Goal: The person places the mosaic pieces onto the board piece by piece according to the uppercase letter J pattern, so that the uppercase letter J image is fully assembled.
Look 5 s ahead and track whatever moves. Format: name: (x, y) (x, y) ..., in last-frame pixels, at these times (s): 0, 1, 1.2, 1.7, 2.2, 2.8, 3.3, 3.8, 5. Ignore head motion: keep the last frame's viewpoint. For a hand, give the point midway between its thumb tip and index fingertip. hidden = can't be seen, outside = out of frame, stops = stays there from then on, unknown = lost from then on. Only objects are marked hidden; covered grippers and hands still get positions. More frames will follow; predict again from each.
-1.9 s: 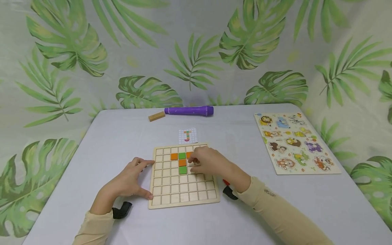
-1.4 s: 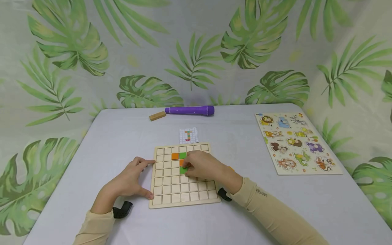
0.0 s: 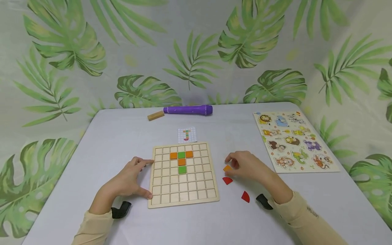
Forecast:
orange square tile: (227, 169) (228, 169) (227, 169) (219, 166) (201, 165) (185, 174) (183, 178) stops
right hand: (228, 169) (229, 170) (229, 170) (221, 166) (203, 167) (189, 174) (186, 177) (186, 177) (194, 174)

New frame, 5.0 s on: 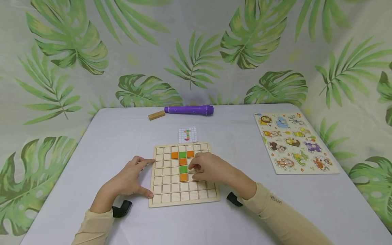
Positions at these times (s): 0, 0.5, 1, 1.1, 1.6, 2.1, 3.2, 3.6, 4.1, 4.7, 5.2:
red quarter-circle tile: (246, 197) (246, 197) (246, 197) (246, 197) (244, 196) (241, 194) (232, 193) (223, 190) (208, 187) (190, 185) (185, 185)
right hand: (195, 174) (223, 174) (243, 191) (245, 194) (245, 198) (242, 195) (234, 193) (225, 191) (210, 188) (193, 185) (188, 186)

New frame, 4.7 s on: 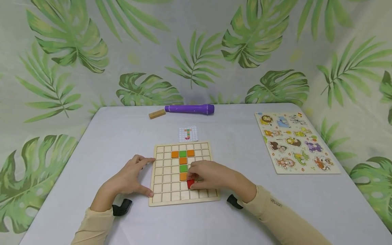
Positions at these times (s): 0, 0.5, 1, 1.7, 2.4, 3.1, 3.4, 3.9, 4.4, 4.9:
right hand: (193, 185) (188, 185) (187, 186) (187, 186) (196, 179) (225, 177) (229, 180) (230, 179) (233, 175) (232, 176)

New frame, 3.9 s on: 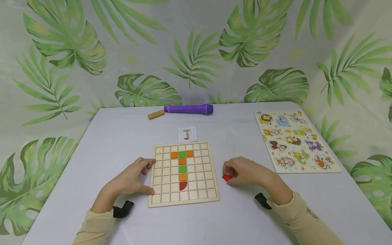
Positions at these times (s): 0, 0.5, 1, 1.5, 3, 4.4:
red quarter-circle tile: (227, 178) (229, 176) (229, 175) (219, 172) (174, 186) (175, 186)
right hand: (229, 179) (232, 175) (231, 176) (223, 174) (176, 187) (177, 188)

